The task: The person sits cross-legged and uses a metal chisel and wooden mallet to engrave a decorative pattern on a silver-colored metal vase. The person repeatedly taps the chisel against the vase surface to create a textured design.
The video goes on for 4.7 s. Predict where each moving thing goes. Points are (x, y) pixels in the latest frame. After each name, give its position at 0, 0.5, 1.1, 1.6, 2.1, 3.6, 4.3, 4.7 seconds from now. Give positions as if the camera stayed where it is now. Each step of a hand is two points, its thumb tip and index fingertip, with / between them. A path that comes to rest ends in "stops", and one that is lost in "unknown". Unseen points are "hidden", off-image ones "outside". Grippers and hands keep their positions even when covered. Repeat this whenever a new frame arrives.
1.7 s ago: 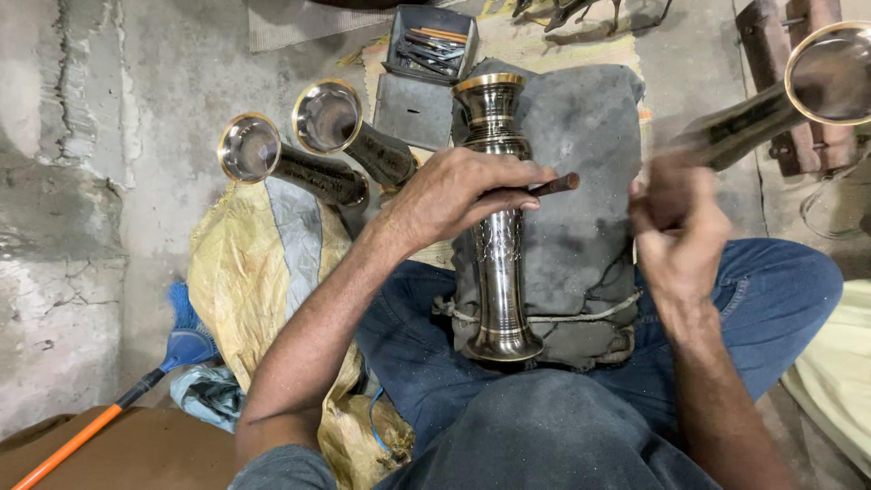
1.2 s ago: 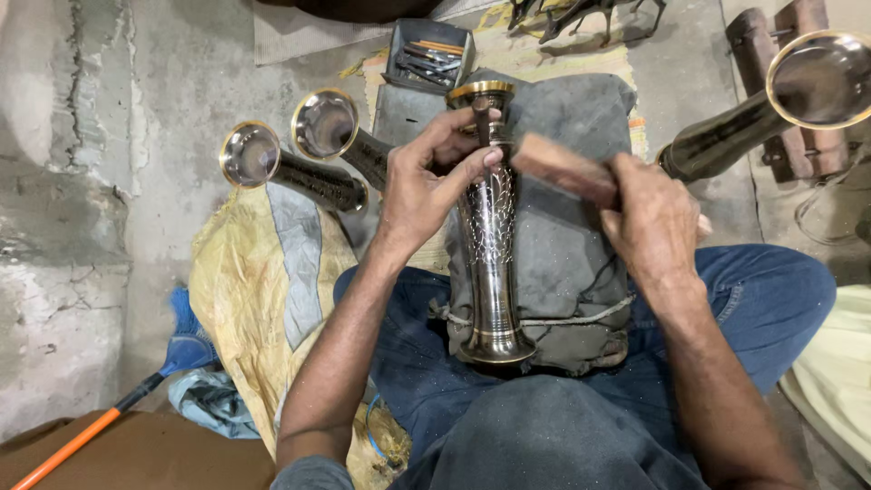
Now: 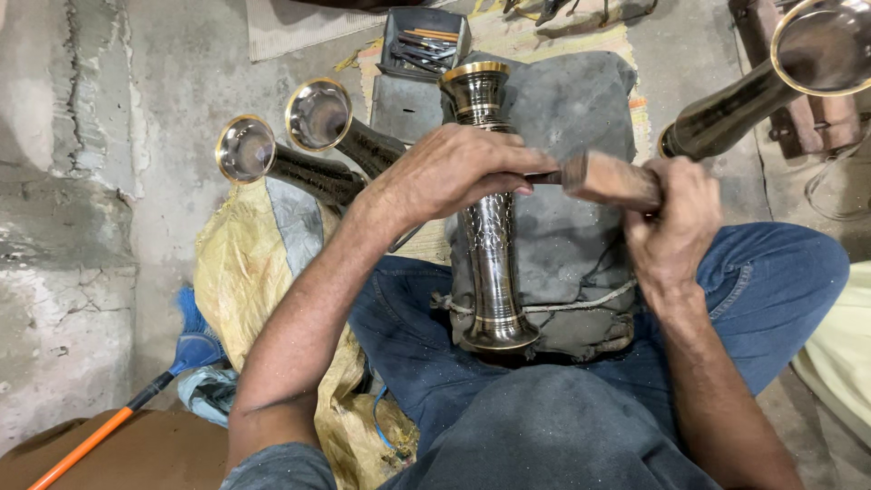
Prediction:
wooden block mallet: (631, 185) (662, 84) (586, 21) (585, 48) (664, 40) (575, 83) (608, 108) (619, 123)
metal chisel: (533, 178) (532, 120) (492, 136) (500, 146) (541, 112) (472, 155) (491, 150) (496, 154)
left hand: (525, 196)/(550, 169) (535, 147)/(535, 109) (511, 139)/(484, 138) (520, 146)/(496, 135) (546, 139)/(536, 98) (489, 171)/(462, 147) (501, 176)/(492, 133) (497, 182)/(492, 138)
right hand: (635, 174)/(658, 165) (651, 109)/(679, 92) outside (630, 16)/outside (664, 92)/(684, 54) (591, 88)/(599, 60) (609, 127)/(628, 97) (597, 142)/(627, 126)

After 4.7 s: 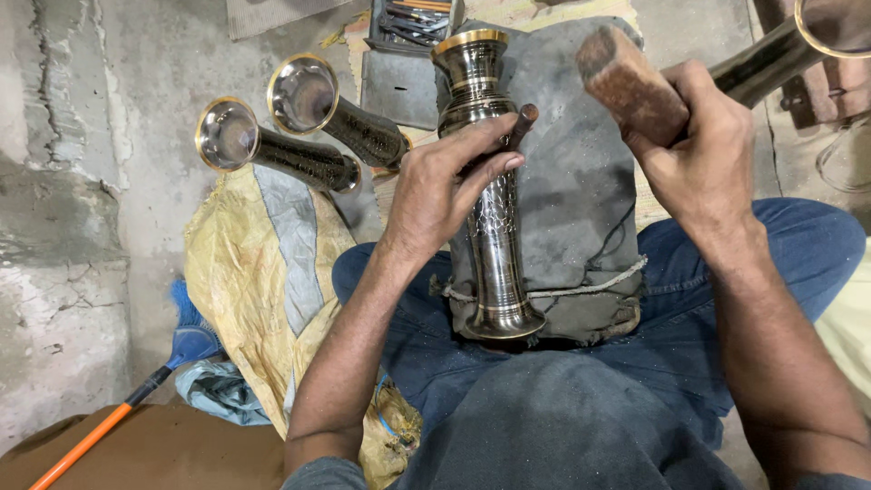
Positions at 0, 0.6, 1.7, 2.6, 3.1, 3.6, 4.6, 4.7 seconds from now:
wooden block mallet: (649, 99) (599, 51) (625, 101) (630, 116) (596, 19) (547, 12) (599, 10) (630, 30)
metal chisel: (514, 136) (476, 142) (525, 81) (524, 113) (469, 110) (460, 129) (482, 102) (486, 105)
left hand: (516, 167)/(511, 119) (489, 158)/(466, 123) (521, 118)/(522, 67) (516, 140)/(528, 105) (479, 129)/(458, 96) (478, 131)/(451, 127) (496, 122)/(469, 92) (501, 119)/(483, 100)
right hand: (623, 121)/(657, 103) (603, 58)/(596, 2) (624, 126)/(636, 91) (636, 117)/(658, 106) (604, 45)/(616, 4) (573, 19)/outside (620, 28)/outside (633, 39)/outside

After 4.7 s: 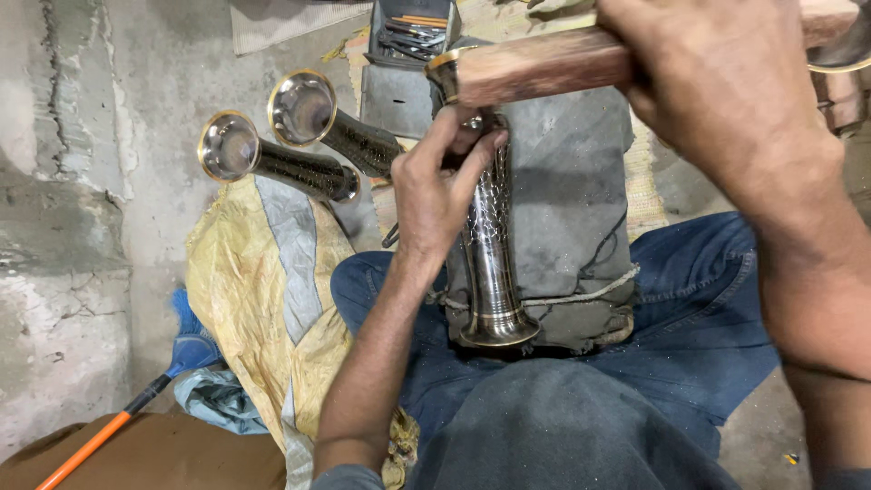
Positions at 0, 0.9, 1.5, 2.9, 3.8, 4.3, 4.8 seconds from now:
wooden block mallet: (619, 57) (563, 140) (632, 161) (493, 56) (519, 70) (522, 85) (595, 25)
metal chisel: (482, 125) (486, 109) (529, 153) (439, 144) (452, 151) (467, 133) (483, 114)
left hand: (497, 139)/(479, 121) (494, 129)/(490, 95) (521, 177)/(547, 141) (459, 153)/(436, 148) (466, 151)/(447, 144) (470, 157)/(450, 151) (496, 133)/(477, 107)
right hand: (623, 65)/(615, 17) (568, 173)/(573, 128) (619, 150)/(647, 146) (551, 52)/(532, 24) (574, 29)/(560, 18) (573, 41)/(557, 25) (616, 50)/(630, 10)

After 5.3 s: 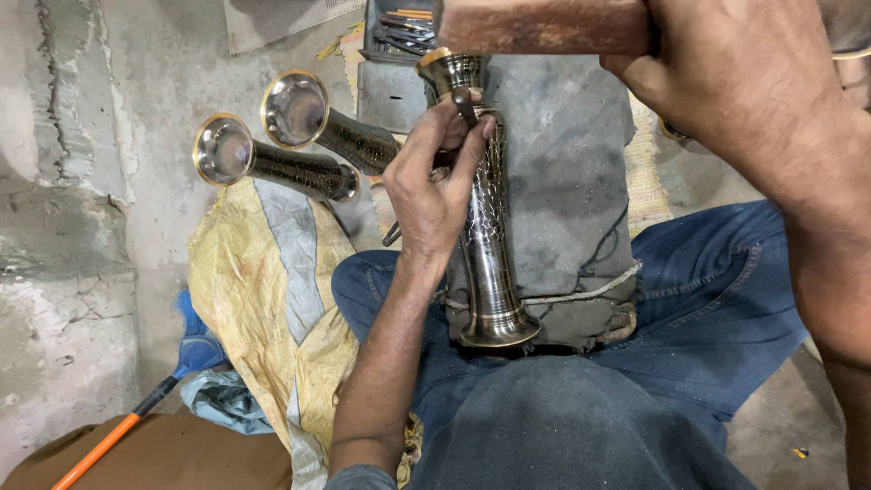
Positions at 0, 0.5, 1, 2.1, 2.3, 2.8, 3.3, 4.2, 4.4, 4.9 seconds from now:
wooden block mallet: (606, 23) (618, 17) (626, 96) (640, 51) (619, 39) (517, 29) (563, 33) (646, 38) (634, 61) (696, 117)
metal chisel: (471, 117) (479, 104) (516, 100) (497, 96) (482, 91) (448, 117) (465, 102) (498, 72) (512, 86) (543, 116)
left hand: (482, 133)/(462, 102) (492, 125)/(472, 86) (510, 131)/(521, 85) (495, 127)/(496, 84) (489, 118)/(481, 75) (457, 123)/(435, 98) (456, 151)/(431, 148) (504, 105)/(499, 59) (516, 110)/(519, 61) (534, 136)/(553, 100)
right hand: (611, 59)/(646, 16) (625, 61)/(635, 18) (613, 117)/(638, 101) (627, 103)/(645, 68) (627, 73)/(632, 26) (570, 23)/(582, 23) unknown

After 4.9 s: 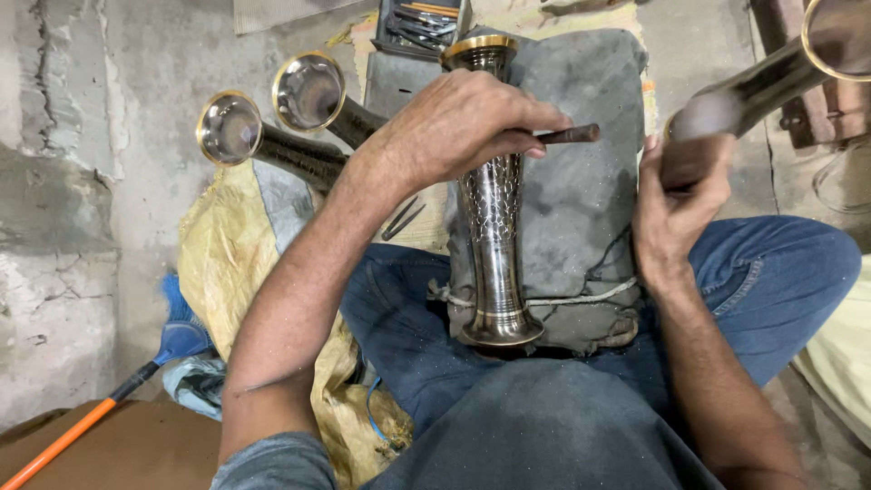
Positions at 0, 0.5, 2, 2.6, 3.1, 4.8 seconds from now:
wooden block mallet: (697, 147) (655, 124) (592, 4) (658, 63) (678, 104) outside
metal chisel: (551, 136) (537, 91) (478, 88) (527, 91) (542, 110) (490, 66)
left hand: (541, 156)/(562, 121) (528, 124)/(541, 78) (492, 99)/(472, 71) (524, 119)/(531, 72) (532, 135)/(548, 91) (499, 85)/(489, 47)
right hand: (649, 159)/(675, 146) (646, 147)/(665, 120) (617, 13)/outside (685, 79)/(696, 63) (662, 114)/(679, 105) (625, 2)/outside

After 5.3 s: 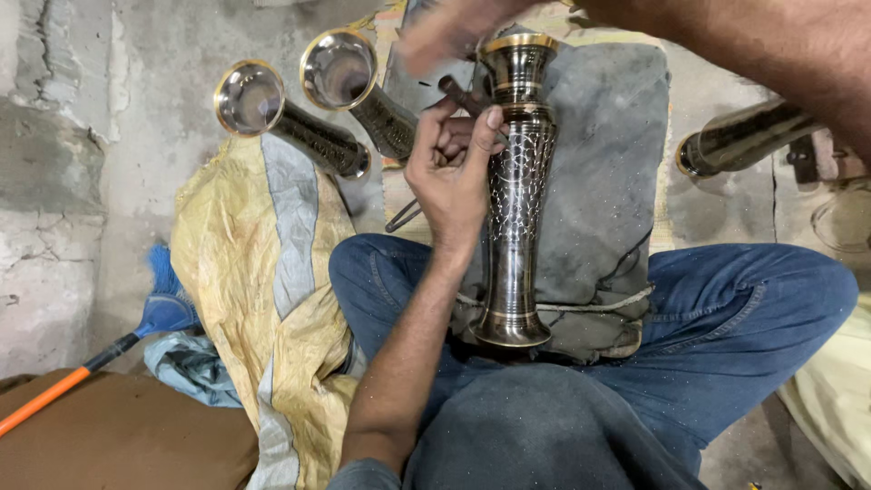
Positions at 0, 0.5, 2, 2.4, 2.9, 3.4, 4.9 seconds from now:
wooden block mallet: (587, 51) (547, 77) (587, 19) (662, 32) (655, 67) (666, 70) (564, 52)
metal chisel: (472, 106) (426, 125) (492, 101) (524, 84) (540, 100) (539, 91) (479, 129)
left hand: (490, 116)/(474, 105) (434, 120)/(415, 105) (511, 116)/(482, 90) (533, 113)/(518, 69) (539, 127)/(535, 93) (537, 124)/(542, 74) (489, 129)/(461, 118)

